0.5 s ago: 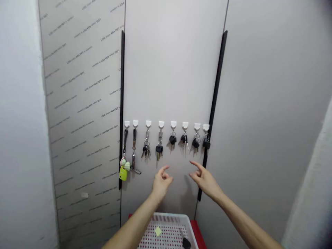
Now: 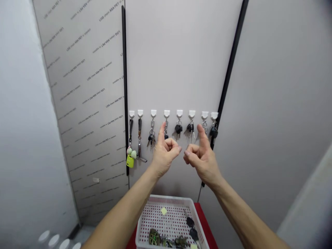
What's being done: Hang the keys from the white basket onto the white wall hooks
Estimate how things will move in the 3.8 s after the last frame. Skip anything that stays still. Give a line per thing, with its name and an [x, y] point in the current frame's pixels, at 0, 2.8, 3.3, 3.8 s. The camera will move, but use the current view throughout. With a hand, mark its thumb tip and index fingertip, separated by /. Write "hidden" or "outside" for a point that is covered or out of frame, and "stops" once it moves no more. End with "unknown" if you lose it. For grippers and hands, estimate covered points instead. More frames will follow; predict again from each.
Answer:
black keys on linked rings: [204, 129] [187, 136] [188, 119] [184, 122]
black-headed key bunch: [214, 131] [192, 142] [197, 126] [190, 125]
left hand: [182, 148]/[163, 123] [194, 137]/[196, 142] [195, 123]/[199, 126] [190, 126]/[192, 130]
right hand: [186, 152]/[198, 127] [194, 133]/[192, 131] unknown

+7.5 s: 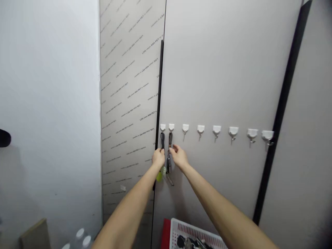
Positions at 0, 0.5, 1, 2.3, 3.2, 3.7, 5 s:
strap keychain with lime green tag: [161, 167] [162, 158] [193, 238] outside outside outside [180, 199]
black fob on black-brown strap: [169, 155] [171, 151] [204, 218] hidden hidden hidden hidden
left hand: [163, 150]/[165, 152] [167, 138]/[170, 140] [195, 211]/[201, 206] [193, 174]/[201, 199] outside/[192, 245] outside/[205, 247] [184, 163]/[185, 167]
right hand: [170, 149]/[170, 147] [170, 142]/[169, 142] [200, 219]/[196, 214] [221, 181]/[222, 206] outside [203, 240]/[199, 233] [181, 156]/[180, 160]

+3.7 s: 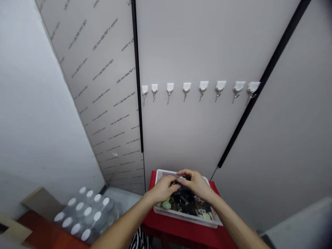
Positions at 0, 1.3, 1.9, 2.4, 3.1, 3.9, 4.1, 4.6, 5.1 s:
strap keychain with lime green tag: [168, 201] [160, 154] [139, 130] [141, 132] [145, 131] stops
black fob on black-brown strap: hidden hidden hidden hidden [181, 187] [181, 190] [178, 187] [180, 189] [178, 174]
left hand: [178, 185]/[181, 183] [164, 122]/[166, 126] [142, 98]/[144, 105] [145, 110]/[146, 113] [165, 166]/[168, 160] [177, 181]/[178, 182] [175, 179]/[174, 179] [177, 187]/[177, 184] [178, 174]/[178, 177]
right hand: [179, 179]/[177, 176] [162, 116]/[161, 120] [141, 97]/[143, 99] [146, 107]/[146, 111] [187, 192]/[184, 187] [184, 195]/[181, 182] [186, 196]/[182, 185] [189, 188]/[182, 186] [181, 171]/[180, 165]

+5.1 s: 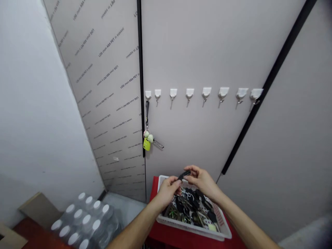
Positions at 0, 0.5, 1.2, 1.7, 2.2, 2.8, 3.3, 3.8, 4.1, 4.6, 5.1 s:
black fob on black-brown strap: [182, 181] [163, 143] [158, 122] [156, 118] [156, 123] stops
large key bunch on silver clip: hidden hidden hidden hidden [183, 195] [182, 197] [180, 196] [184, 199] [182, 195] [179, 169] [173, 116]
left hand: [182, 181]/[182, 184] [165, 130]/[168, 133] [158, 108]/[162, 111] [156, 126]/[155, 121] [175, 193]/[179, 189] [177, 195]/[180, 196] [177, 191]/[178, 192] [181, 194]/[184, 193] [176, 187]/[178, 187] [178, 168]/[181, 165] [169, 115]/[169, 114]
right hand: [185, 177]/[183, 171] [164, 123]/[162, 123] [157, 103]/[157, 106] [165, 126]/[165, 129] [192, 197]/[189, 194] [192, 199]/[189, 197] [182, 198]/[178, 192] [188, 191]/[185, 188] [188, 191]/[184, 188] [178, 160]/[175, 161] [170, 101]/[169, 105]

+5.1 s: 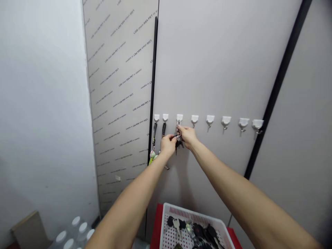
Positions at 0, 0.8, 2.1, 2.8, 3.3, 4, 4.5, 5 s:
black keys on silver clip: hidden hidden [197, 233] [198, 152] [193, 143] [191, 142] stops
left hand: [176, 139]/[176, 137] [181, 199]/[183, 195] [193, 224]/[196, 220] [200, 159]/[200, 158] [193, 151]/[192, 149] [182, 220]/[184, 216] [188, 238]/[193, 237] [193, 244]/[196, 247]
right hand: [177, 126]/[176, 130] [188, 200]/[184, 198] [198, 237]/[194, 238] [199, 145]/[197, 147] unknown

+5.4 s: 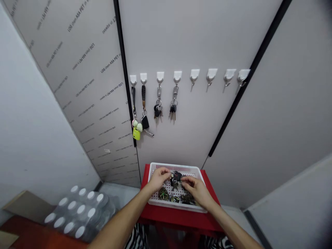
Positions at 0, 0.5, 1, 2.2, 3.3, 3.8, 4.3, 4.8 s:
small black-headed key bunch: hidden hidden hidden hidden [180, 177] [181, 177] [202, 136] [211, 90]
black keys on linked rings: [176, 178] [173, 181] [178, 173] [190, 100] stops
left hand: [172, 173]/[171, 175] [170, 173]/[170, 175] [178, 168]/[179, 166] [187, 106]/[187, 107] [173, 181]/[177, 180] [180, 178]/[182, 171] [195, 142]/[197, 138] [205, 98]/[205, 93]
right hand: [182, 183]/[179, 181] [177, 179]/[174, 179] [179, 164]/[175, 166] [196, 88]/[193, 95] [186, 175]/[184, 178] [183, 169]/[182, 172] [207, 128]/[205, 130] [215, 81]/[213, 81]

